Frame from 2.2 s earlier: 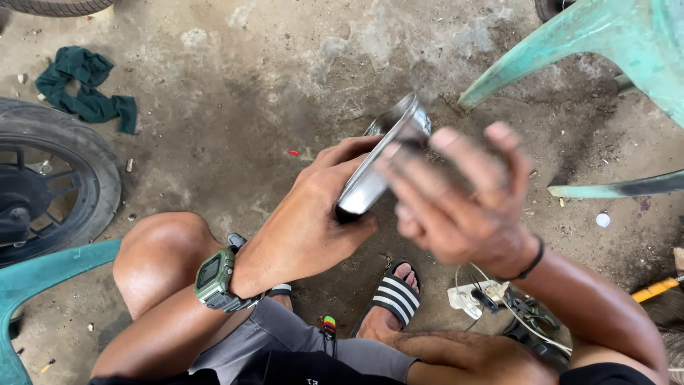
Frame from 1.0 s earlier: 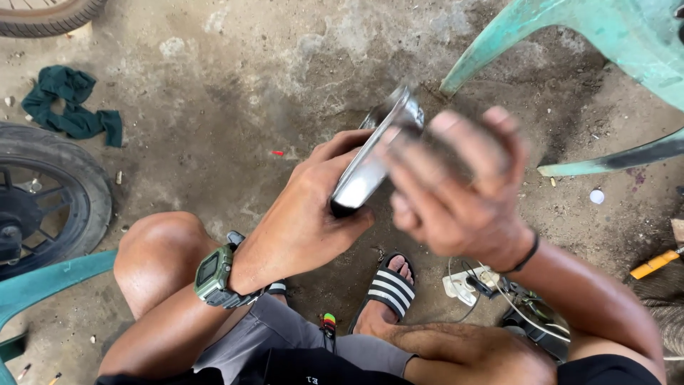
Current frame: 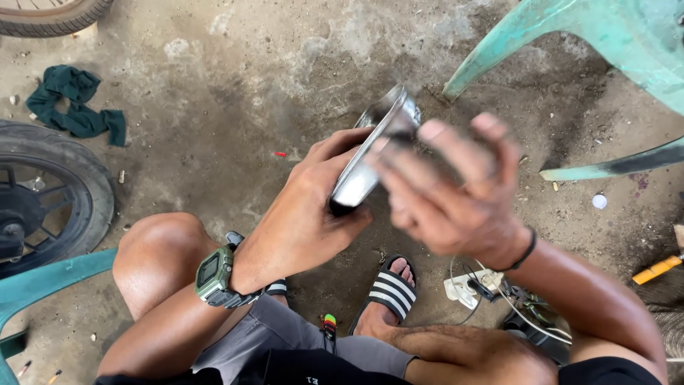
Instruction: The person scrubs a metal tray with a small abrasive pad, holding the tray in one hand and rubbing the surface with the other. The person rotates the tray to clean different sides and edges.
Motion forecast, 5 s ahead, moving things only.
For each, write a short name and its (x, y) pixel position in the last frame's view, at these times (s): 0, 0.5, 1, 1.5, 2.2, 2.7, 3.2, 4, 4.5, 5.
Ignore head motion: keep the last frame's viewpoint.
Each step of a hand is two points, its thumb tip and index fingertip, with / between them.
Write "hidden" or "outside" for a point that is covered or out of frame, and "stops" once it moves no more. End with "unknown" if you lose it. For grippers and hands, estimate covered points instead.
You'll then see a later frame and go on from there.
metal tray: (373, 150) (368, 146) (365, 140) (359, 142) stops
small dark abrasive pad: (400, 140) (380, 156) (370, 159) (372, 146) (383, 130) (364, 157) (360, 158) (385, 131) (387, 131) (363, 155)
left hand: (358, 210)/(394, 148) (353, 207)/(388, 142) (353, 198)/(384, 137) (345, 200)/(376, 138) (340, 202)/(373, 139) (340, 205)/(374, 139) (336, 203)/(373, 136) (336, 209)/(371, 136) (344, 205)/(375, 137) (339, 207)/(370, 140)
right hand: (389, 214)/(372, 153) (379, 220)/(363, 158) (369, 218)/(354, 159) (368, 211)/(350, 155) (366, 193)/(352, 151) (363, 210)/(350, 161) (362, 220)/(340, 171) (368, 205)/(359, 145) (376, 205)/(355, 151) (360, 193)/(347, 158)

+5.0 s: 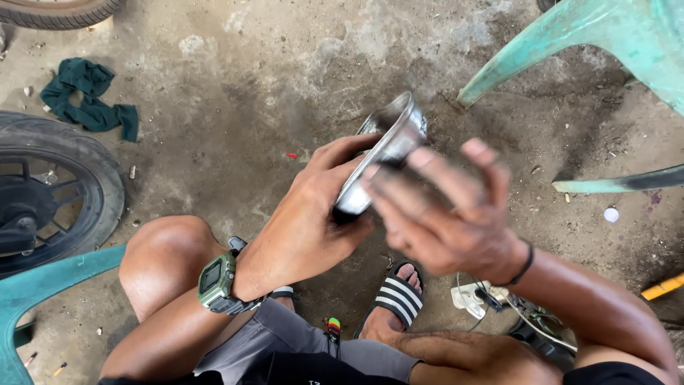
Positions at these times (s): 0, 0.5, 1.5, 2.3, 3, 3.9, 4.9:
small dark abrasive pad: (390, 167) (392, 177) (401, 156) (415, 136) (398, 149) (386, 161) (390, 149)
right hand: (385, 206)/(373, 170) (386, 231)/(376, 179) (384, 232)/(365, 177) (393, 199)/(381, 153) (388, 207)/(363, 165) (381, 226)/(366, 162) (375, 212)/(370, 154)

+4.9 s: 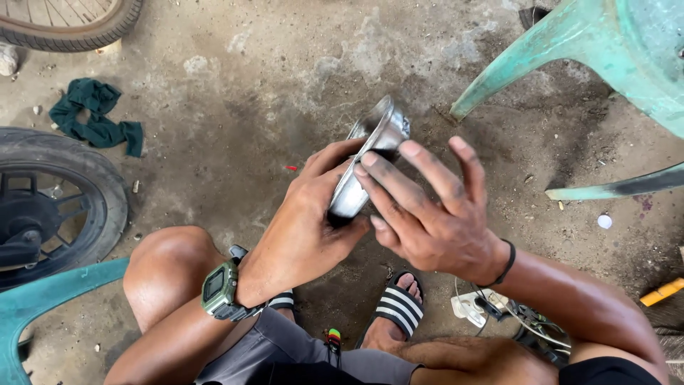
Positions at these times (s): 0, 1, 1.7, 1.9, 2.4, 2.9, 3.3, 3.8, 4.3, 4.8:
metal tray: (368, 157) (373, 158) (389, 164) (390, 167) (393, 171) (381, 165) (377, 162) (376, 167) (372, 162) (375, 172)
small dark abrasive pad: (386, 156) (389, 155) (397, 160) (407, 162) (405, 172) (407, 154) (404, 153) (402, 152) (399, 151) (412, 142)
left hand: (361, 214)/(381, 156) (369, 215)/(389, 161) (381, 220)/(403, 180) (382, 222)/(401, 187) (386, 227)/(408, 177) (371, 221)/(398, 159) (367, 217)/(390, 153) (372, 221)/(393, 155) (364, 221)/(388, 152) (367, 231)/(389, 155)
right hand: (372, 215)/(367, 160) (385, 221)/(367, 163) (381, 216)/(378, 169) (388, 222)/(381, 174) (390, 233)/(381, 178) (395, 215)/(386, 159) (387, 201)/(387, 148) (378, 213)/(375, 154) (381, 218)/(377, 157) (395, 202)/(398, 135)

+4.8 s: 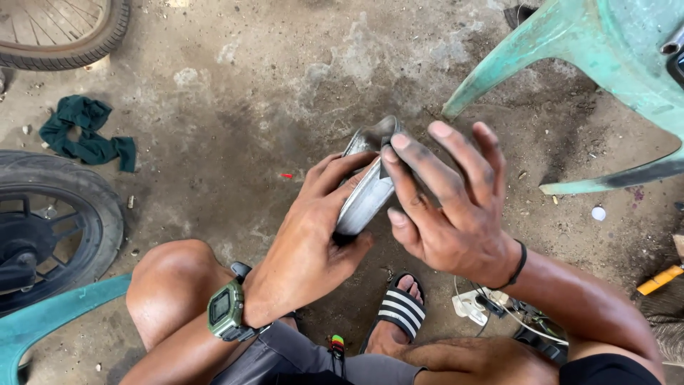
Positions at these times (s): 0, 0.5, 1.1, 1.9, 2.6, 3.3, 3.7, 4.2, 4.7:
metal tray: (369, 180) (379, 184) (363, 197) (343, 150) (294, 164) (334, 170) (335, 165) (339, 165) (341, 161)
small dark abrasive pad: (404, 150) (418, 139) (425, 168) (400, 185) (339, 194) (392, 210) (404, 216) stops
left hand: (364, 238)/(382, 163) (367, 239)/(388, 171) (344, 233)/(366, 195) (332, 118)/(331, 123) (268, 139)/(280, 136) (324, 147)/(292, 134) (342, 146)/(287, 124) (359, 151)/(288, 123) (363, 149)/(292, 119)
right hand: (390, 209)/(389, 143) (431, 173)/(418, 123) (425, 187)/(409, 186) (390, 195)/(408, 202) (326, 201)/(336, 201) (384, 216)/(387, 215) (392, 218)/(394, 222) stops

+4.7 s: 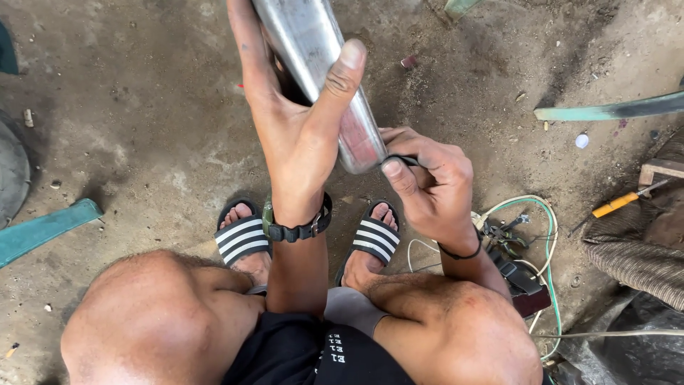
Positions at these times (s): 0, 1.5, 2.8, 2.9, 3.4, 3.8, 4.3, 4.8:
metal tray: (321, 73) (359, 71) (356, 93) (356, 93) (352, 90) (357, 85) (359, 88) (363, 85)
small dark abrasive pad: (403, 160) (419, 144) (418, 160) (415, 160) (416, 142) (423, 122) (412, 136) (405, 135)
left hand: (355, 54)/outside (407, 90)/outside (355, 63)/outside (356, 64)/(307, 0) (346, 54)/(332, 2) (354, 51)/(330, 2) (360, 49)/outside (372, 51)/(351, 0)
right hand: (389, 165)/(384, 163) (400, 156)/(414, 148) (399, 167)/(417, 153) (398, 164)/(405, 156) (409, 151)/(401, 139) (415, 131)/(408, 111) (401, 145)/(400, 128) (389, 146)/(401, 133)

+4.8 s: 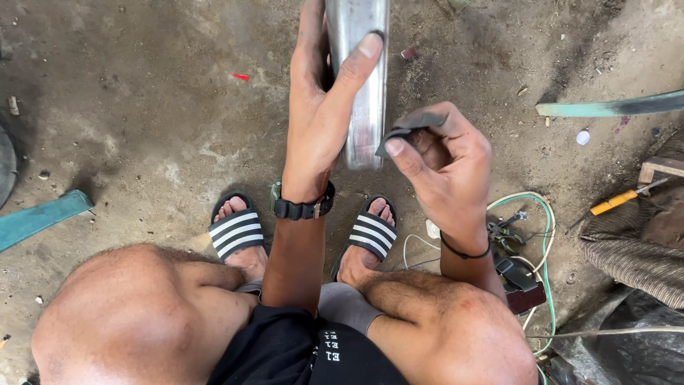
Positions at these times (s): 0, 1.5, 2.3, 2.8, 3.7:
metal tray: (363, 75) (383, 79) (392, 82) (390, 79) (415, 85)
small dark abrasive pad: (406, 129) (416, 120) (429, 131) stops
left hand: (372, 39)/outside (401, 64)/outside (411, 72)/outside (405, 69)/outside (428, 87)/outside
right hand: (389, 140)/(402, 126) (410, 129)/(400, 115) (402, 138)/(426, 144) (400, 142)/(424, 146) (410, 141)/(436, 145)

